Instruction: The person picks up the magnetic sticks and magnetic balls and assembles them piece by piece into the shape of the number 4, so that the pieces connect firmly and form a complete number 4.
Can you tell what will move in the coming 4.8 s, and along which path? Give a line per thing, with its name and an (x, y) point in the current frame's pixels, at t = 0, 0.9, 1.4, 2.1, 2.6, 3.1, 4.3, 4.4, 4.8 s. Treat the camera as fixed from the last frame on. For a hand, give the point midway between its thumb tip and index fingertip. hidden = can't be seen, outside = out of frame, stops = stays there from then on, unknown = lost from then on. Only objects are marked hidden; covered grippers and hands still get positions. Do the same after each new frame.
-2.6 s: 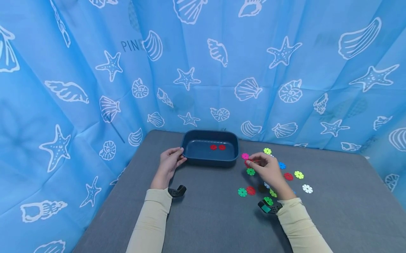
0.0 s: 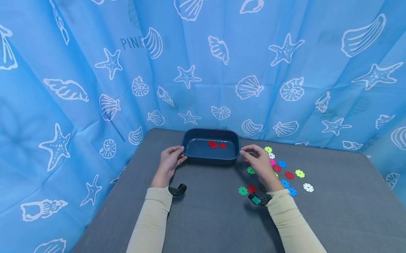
right hand: (246, 149) (253, 159) (254, 166) (255, 179) (255, 184) (254, 187) stops

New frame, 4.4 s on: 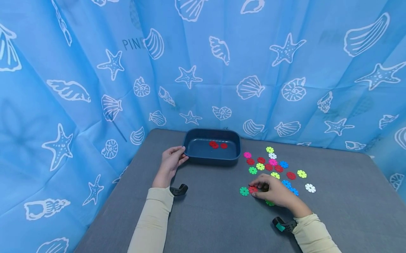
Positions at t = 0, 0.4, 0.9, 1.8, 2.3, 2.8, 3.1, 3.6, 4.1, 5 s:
red flower-shaped plastic disc: (253, 190) (253, 190) (254, 189) (253, 190) (253, 190) (254, 185) (254, 183) (254, 176) (249, 166) (240, 154)
right hand: (254, 190) (255, 190) (255, 190) (254, 191) (254, 191) (256, 186) (257, 184) (258, 177) (253, 166) (244, 154)

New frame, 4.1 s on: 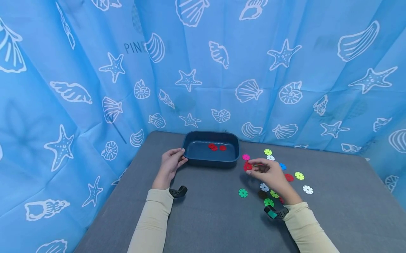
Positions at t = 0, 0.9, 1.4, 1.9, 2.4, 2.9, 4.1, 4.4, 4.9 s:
red flower-shaped plastic disc: (248, 167) (239, 156) (238, 154) (215, 152) stops
right hand: (251, 168) (243, 156) (242, 154) (243, 154) (249, 156) (265, 161) (292, 167) (293, 170) (292, 173)

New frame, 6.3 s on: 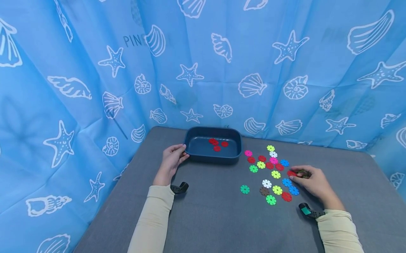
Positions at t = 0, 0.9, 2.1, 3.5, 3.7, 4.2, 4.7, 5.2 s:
red flower-shaped plastic disc: (292, 174) (292, 174) (293, 173) (291, 167) (289, 166) (281, 161) (269, 153) (259, 149)
right hand: (295, 173) (293, 173) (294, 173) (292, 166) (290, 165) (283, 160) (271, 153) (261, 148)

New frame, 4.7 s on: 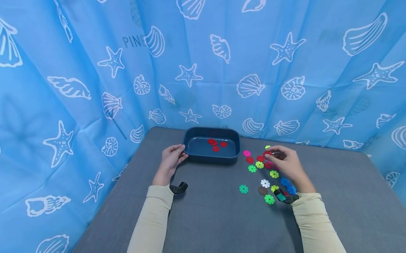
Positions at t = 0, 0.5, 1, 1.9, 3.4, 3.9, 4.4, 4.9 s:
red flower-shaped plastic disc: (268, 153) (257, 149) (245, 145) (219, 154) stops
right hand: (269, 153) (260, 148) (246, 143) (245, 141) (283, 152) (286, 158) (284, 162) (281, 165)

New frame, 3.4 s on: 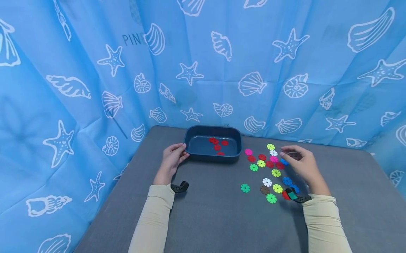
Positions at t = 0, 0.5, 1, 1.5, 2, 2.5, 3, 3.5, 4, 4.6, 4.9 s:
right hand: (285, 151) (288, 157) (286, 161) (283, 164) (283, 164) (282, 165) (282, 165) (282, 166) (282, 166) (282, 164) (279, 160)

